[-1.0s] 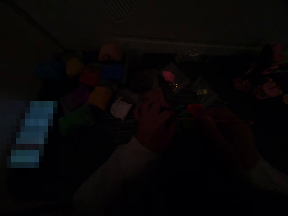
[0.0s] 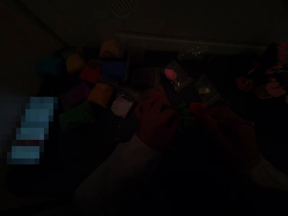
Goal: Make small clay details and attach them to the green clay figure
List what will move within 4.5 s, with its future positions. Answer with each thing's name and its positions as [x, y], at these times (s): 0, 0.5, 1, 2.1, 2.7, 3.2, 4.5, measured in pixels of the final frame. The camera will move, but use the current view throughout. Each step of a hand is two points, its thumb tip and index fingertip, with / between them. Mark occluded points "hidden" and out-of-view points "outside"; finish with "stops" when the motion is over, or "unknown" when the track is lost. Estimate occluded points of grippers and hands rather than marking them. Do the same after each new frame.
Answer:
thin pink sculpting stick: [217, 120] [218, 122] [217, 123] [223, 125] [214, 125] [213, 127] [211, 127]
right hand: [203, 122]/[198, 120] [203, 123]/[197, 122] [203, 124]/[197, 122] [212, 125]/[209, 122] [201, 124]/[201, 122] [201, 126]/[200, 123] [203, 127]/[200, 127]

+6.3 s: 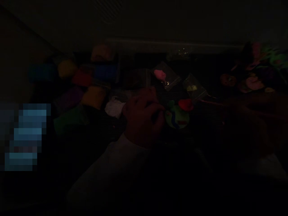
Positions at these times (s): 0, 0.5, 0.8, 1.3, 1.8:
thin pink sculpting stick: hidden [256, 139] [240, 132] [236, 131] [234, 132]
left hand: [162, 113]/[163, 109] [132, 136]/[131, 129] [138, 154]/[140, 147] [122, 147]/[123, 140] [100, 146]/[101, 138]

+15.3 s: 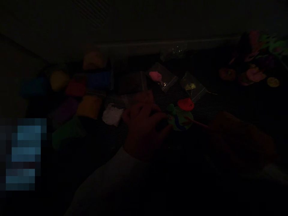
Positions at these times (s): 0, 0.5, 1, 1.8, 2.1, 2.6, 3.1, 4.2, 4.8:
thin pink sculpting stick: hidden [238, 140] [230, 135] stops
clear bag of pink clay: [161, 78] [161, 78] [161, 78] [161, 78] [163, 77] hidden hidden outside [163, 214]

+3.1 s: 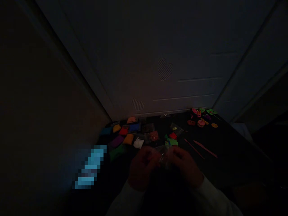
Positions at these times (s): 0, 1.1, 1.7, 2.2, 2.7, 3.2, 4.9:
clear bag of pink clay: [161, 157] [162, 157] [162, 159] [163, 162] [162, 162] [162, 166] [145, 151]
left hand: [159, 155]/[156, 155] [161, 159]/[160, 161] [163, 161]/[161, 163] [163, 164]/[162, 163] [162, 163]/[160, 162] [164, 169]/[162, 167] [141, 157]/[141, 153]
right hand: [167, 155]/[168, 158] [167, 165]/[160, 159] [167, 166]/[161, 161] [166, 170]/[168, 173] [170, 168]/[165, 162] [167, 173]/[165, 176] [180, 152]/[181, 161]

